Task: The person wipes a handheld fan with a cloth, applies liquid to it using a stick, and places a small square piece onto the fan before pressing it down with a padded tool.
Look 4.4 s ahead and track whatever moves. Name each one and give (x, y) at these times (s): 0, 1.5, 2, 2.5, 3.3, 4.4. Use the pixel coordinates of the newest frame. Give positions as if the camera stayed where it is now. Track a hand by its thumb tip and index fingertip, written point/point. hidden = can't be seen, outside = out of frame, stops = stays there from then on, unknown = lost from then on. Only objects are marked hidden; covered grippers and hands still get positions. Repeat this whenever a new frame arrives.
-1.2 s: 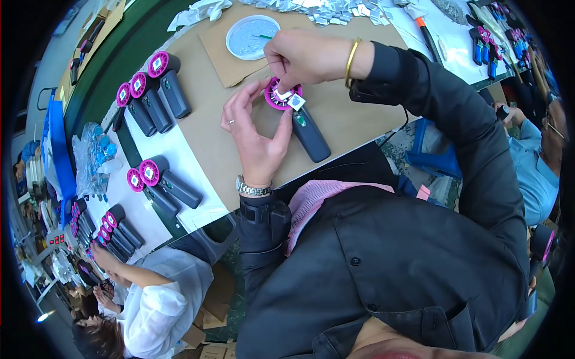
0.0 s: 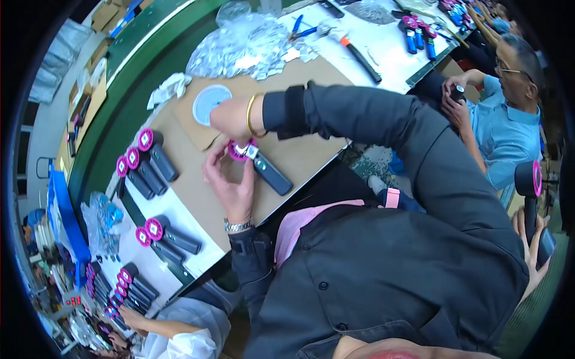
black handheld fan with pink grille: (259, 164) (249, 171) (254, 170) stops
cloth-padded hammer with orange and black handle: (347, 44) (299, 133) (291, 140) (290, 125) (293, 135) (293, 137)
small silver square piece: (241, 149) hidden hidden (255, 153) hidden hidden
left hand: (251, 161)/(223, 146) (261, 179)/(221, 163) (262, 177)/(242, 168) stops
right hand: (245, 148)/(237, 135) (335, 138)/(308, 123) (331, 139)/(297, 132) (332, 128)/(296, 123) (336, 131)/(303, 128) (337, 133)/(303, 131)

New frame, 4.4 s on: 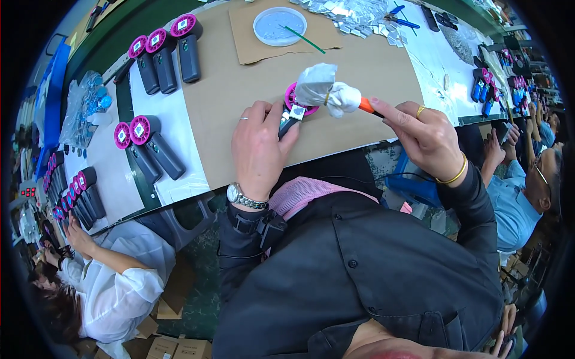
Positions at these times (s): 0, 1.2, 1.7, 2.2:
black handheld fan with pink grille: (294, 113) (295, 115) (296, 115) (267, 107)
cloth-padded hammer with orange and black handle: (359, 102) (364, 107) (371, 105) (379, 110)
left hand: (293, 127)/(281, 103) (295, 129)/(283, 105) (296, 127)/(284, 105) (288, 135)/(281, 75)
right hand: (400, 124)/(377, 103) (404, 128)/(382, 108) (407, 127)/(389, 103) (409, 131)/(399, 103)

